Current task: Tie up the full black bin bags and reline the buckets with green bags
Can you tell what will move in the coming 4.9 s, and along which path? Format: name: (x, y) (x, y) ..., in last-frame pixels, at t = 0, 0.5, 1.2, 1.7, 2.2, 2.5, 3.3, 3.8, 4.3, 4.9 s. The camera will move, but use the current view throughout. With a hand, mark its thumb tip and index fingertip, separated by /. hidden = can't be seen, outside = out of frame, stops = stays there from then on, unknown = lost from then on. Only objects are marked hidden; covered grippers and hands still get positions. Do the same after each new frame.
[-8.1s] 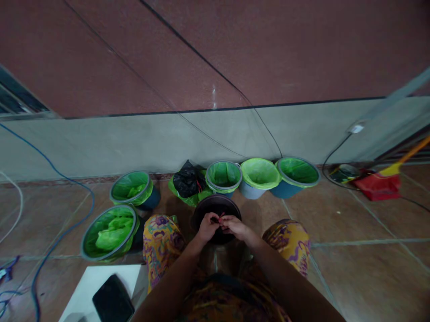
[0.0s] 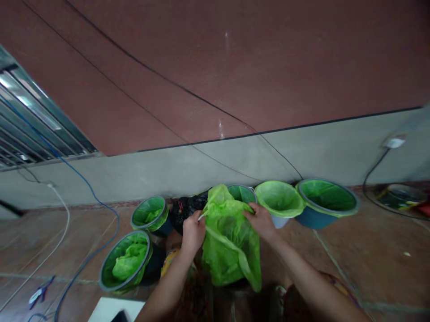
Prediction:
green bin bag: (228, 237) (231, 221) (224, 229) (244, 254) (225, 230) (222, 227) (229, 228) (231, 223) (233, 234) (234, 210)
left hand: (202, 217)/(208, 219) (182, 229)/(185, 225) (212, 222)/(213, 218) (205, 236)/(211, 225) (173, 237)/(178, 224) (194, 232)/(198, 222) (179, 234)/(180, 221) (199, 229)/(203, 218) (195, 237)/(198, 221) (206, 236)/(211, 221)

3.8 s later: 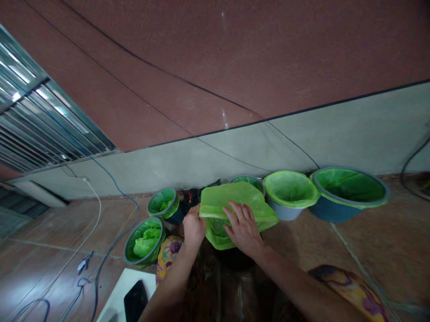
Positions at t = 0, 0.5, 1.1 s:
green bin bag: (230, 209) (231, 220) (232, 197)
right hand: (229, 221)/(226, 207) (254, 201)/(251, 201) (241, 213)/(233, 204)

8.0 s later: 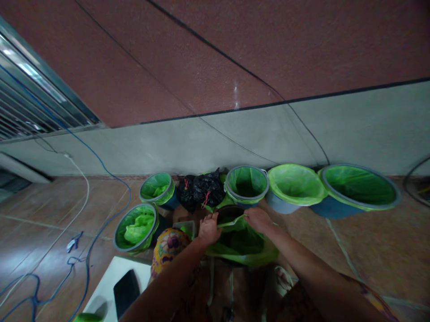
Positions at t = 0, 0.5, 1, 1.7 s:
left hand: (220, 228)/(218, 215) (230, 221)/(233, 213) (229, 209)/(231, 211) (223, 210)/(224, 212)

